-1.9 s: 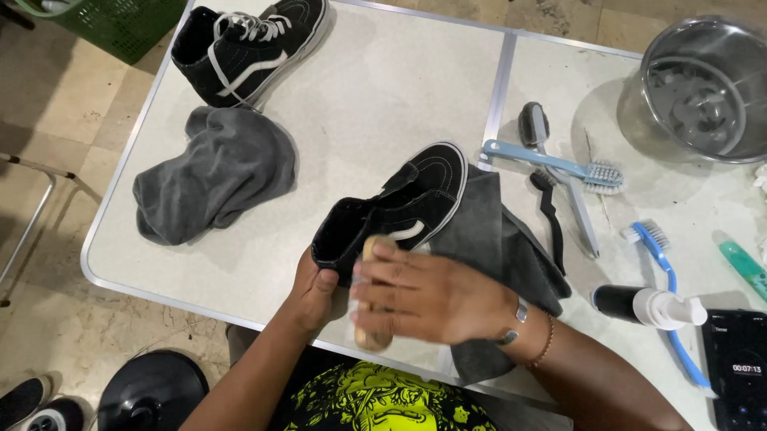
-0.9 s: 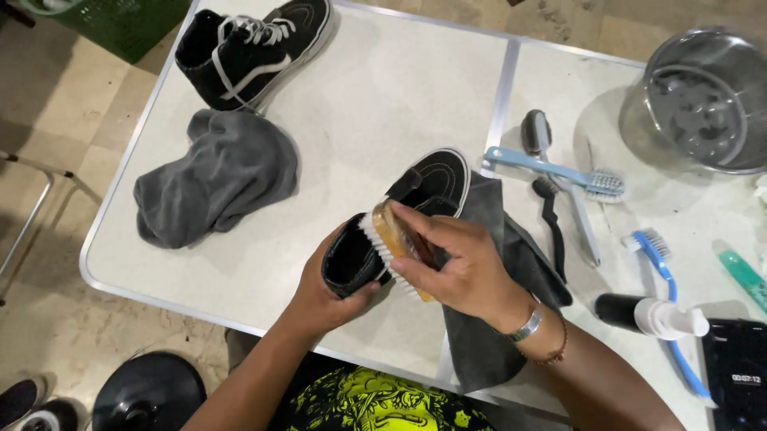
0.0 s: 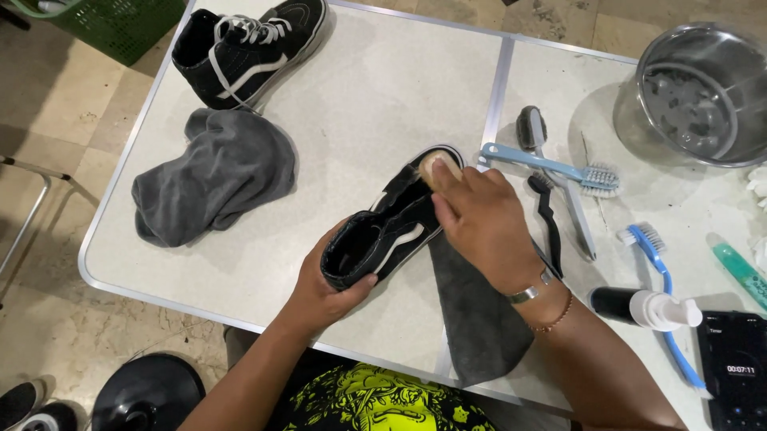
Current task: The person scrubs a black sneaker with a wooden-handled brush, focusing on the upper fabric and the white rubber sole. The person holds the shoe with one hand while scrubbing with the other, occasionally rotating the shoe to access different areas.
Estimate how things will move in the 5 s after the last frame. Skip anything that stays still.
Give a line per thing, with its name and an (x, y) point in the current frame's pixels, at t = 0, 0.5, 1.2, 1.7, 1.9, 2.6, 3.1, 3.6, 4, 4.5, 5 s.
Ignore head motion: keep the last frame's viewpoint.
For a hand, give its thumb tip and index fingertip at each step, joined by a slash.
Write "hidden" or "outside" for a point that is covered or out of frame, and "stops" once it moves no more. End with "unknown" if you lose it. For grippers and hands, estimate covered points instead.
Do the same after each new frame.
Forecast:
wooden brush with white bristles: (445, 180) (413, 212) (428, 200) (403, 234) (423, 198) (401, 219) (395, 233) (413, 203) (389, 242) (398, 230) (412, 256)
left hand: (373, 279)/(361, 220) (373, 276)/(362, 222) (373, 279)/(362, 222) (380, 281)/(366, 228) (373, 277)/(361, 226) (377, 277)/(364, 235) (380, 281)/(366, 235) (374, 275)/(363, 235) (381, 280)/(367, 234) (378, 282)/(365, 238) (387, 278)/(379, 231)
right hand: (434, 193)/(432, 169) (405, 231)/(395, 200) (416, 220)/(408, 190) (403, 242)/(394, 208) (414, 214)/(409, 187) (403, 236)/(391, 202) (400, 249)/(392, 207) (406, 220)/(401, 188) (394, 258)/(377, 217) (397, 250)/(384, 203) (422, 263)/(396, 229)

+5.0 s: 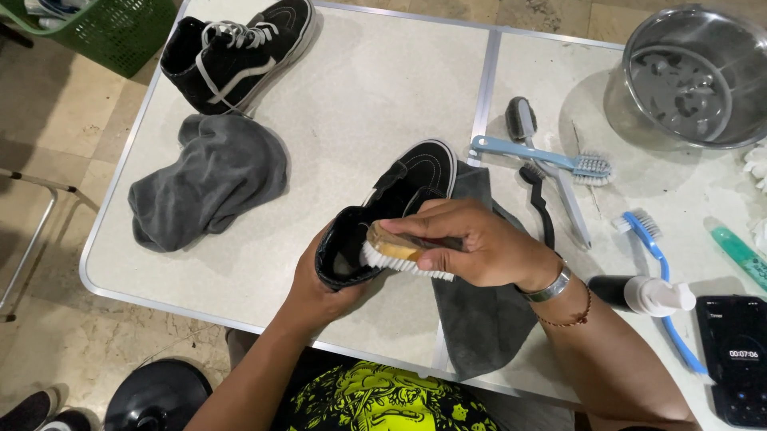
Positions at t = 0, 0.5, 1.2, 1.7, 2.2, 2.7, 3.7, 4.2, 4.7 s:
wooden brush with white bristles: (405, 251) (421, 255) (423, 255) (416, 242) (415, 233) (417, 223) (403, 245) (401, 233) (399, 229)
left hand: (383, 275)/(374, 228) (379, 278)/(368, 236) (376, 273)/(368, 235) (370, 273)/(361, 236) (371, 274)/(360, 233) stops
right hand: (416, 259)/(388, 225) (427, 264)/(397, 234) (422, 263)/(391, 234) (417, 247)/(386, 215) (417, 237)/(394, 208) (421, 222)/(402, 196) (399, 250)/(381, 207) (402, 239)/(389, 193) (396, 240)/(387, 196)

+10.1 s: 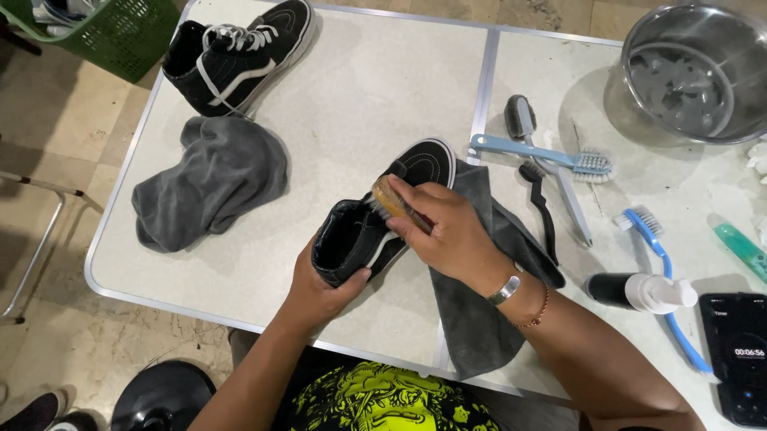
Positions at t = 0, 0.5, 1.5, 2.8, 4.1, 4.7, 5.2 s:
wooden brush with white bristles: (398, 206) (394, 212) (395, 212) (395, 212) (385, 220) (381, 223) (380, 225)
right hand: (393, 223)/(392, 182) (393, 220)/(389, 180) (395, 220)/(391, 178) (394, 221)/(391, 180) (386, 237)/(381, 194) (388, 237)/(379, 198) (385, 240)/(376, 197)

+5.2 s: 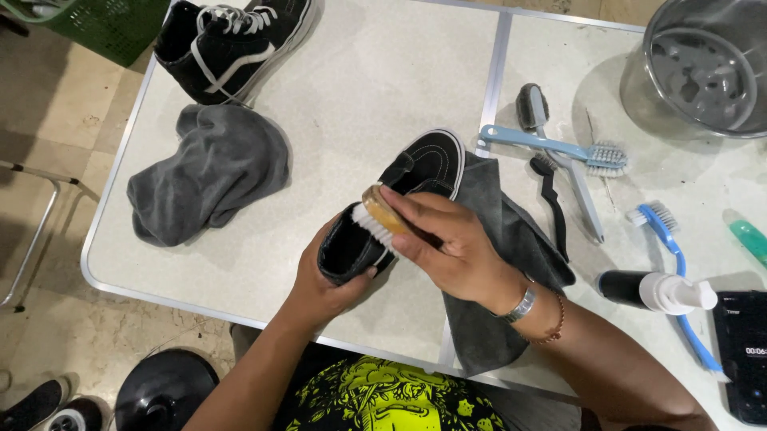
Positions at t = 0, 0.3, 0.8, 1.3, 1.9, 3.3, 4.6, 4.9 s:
wooden brush with white bristles: (387, 220) (404, 194) (404, 192) (404, 192) (402, 195) (402, 195) (402, 195) (386, 236)
right hand: (392, 236)/(383, 192) (405, 213)/(398, 177) (406, 209)/(400, 173) (408, 207)/(401, 170) (405, 210)/(399, 172) (403, 212)/(398, 174) (407, 210)/(401, 173) (403, 247)/(380, 208)

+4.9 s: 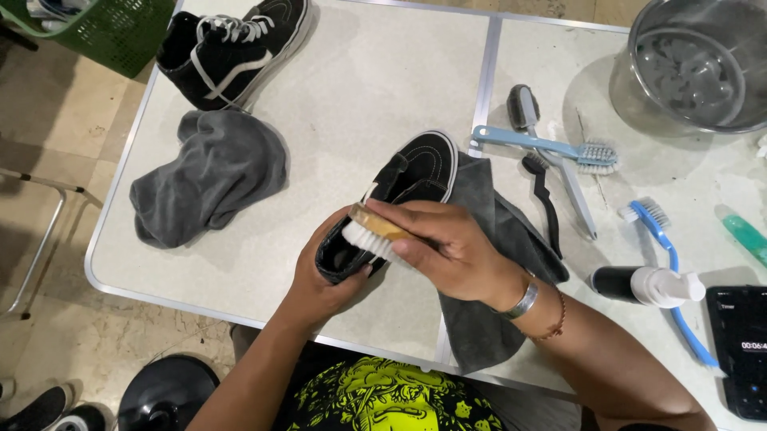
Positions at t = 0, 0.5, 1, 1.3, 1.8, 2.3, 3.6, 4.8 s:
wooden brush with white bristles: (380, 233) (383, 219) (393, 198) (395, 203) (418, 191) (431, 182) (424, 185) (417, 228)
right hand: (396, 244)/(374, 207) (392, 232)/(378, 190) (397, 215)/(387, 186) (394, 218)/(383, 186) (412, 212)/(407, 186) (417, 204)/(422, 176) (417, 195)/(416, 180) (414, 244)/(410, 221)

